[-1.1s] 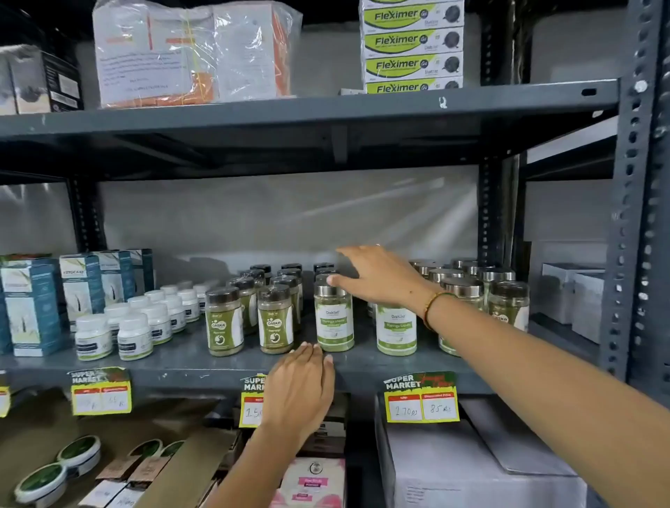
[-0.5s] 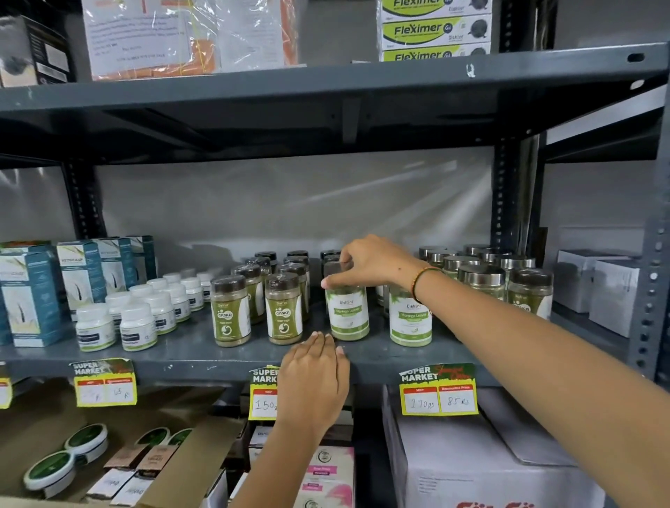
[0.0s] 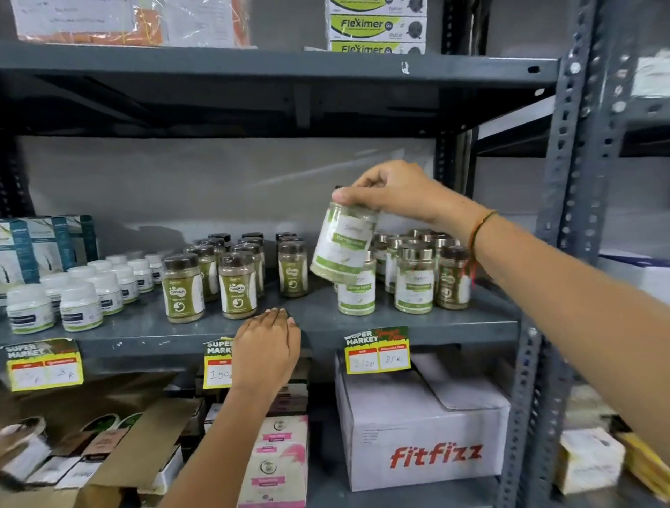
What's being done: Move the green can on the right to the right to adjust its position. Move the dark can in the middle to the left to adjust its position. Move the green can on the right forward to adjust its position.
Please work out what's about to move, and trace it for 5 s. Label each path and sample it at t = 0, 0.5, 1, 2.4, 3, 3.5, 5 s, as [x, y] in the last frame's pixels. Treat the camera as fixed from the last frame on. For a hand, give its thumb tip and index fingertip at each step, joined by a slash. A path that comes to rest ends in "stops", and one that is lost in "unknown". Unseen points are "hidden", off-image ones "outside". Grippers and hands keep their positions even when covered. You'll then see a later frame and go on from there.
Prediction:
light green jar with silver lid: [344, 239] [500, 277] [499, 283] [495, 272] [495, 272] [495, 272] [497, 286]
olive jar with dark lid: [452, 279] [452, 279] [452, 279] [454, 221] [307, 242] [302, 281] [302, 280]
right hand: [335, 194]/[351, 208] [459, 248]/[482, 240] [466, 252]/[502, 257] [439, 225]/[446, 193] [299, 238]/[300, 211] [293, 272]/[288, 246] [467, 257]/[488, 249]

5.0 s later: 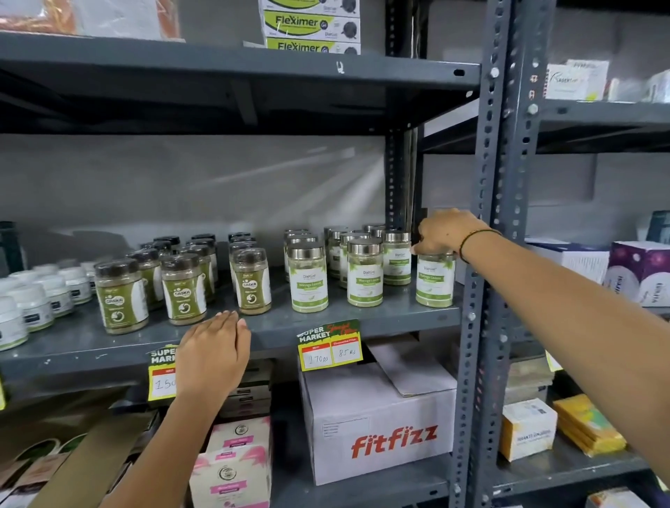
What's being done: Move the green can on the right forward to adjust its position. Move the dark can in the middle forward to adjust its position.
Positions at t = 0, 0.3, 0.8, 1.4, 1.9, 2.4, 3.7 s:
light green jar with silver lid: [434, 275] [424, 273] [419, 272] stops
left hand: [241, 327]/[232, 333] [241, 327]/[232, 333] [241, 328]/[231, 334] [241, 328]/[231, 333] [241, 328]/[232, 332] [241, 326]/[235, 328] [238, 324]/[230, 320]
right hand: [411, 249]/[430, 241] [405, 250]/[415, 242] [402, 255]/[401, 237] [349, 250]/[357, 236] [350, 253]/[353, 236] [252, 241]/[255, 215] [231, 268]/[229, 235]

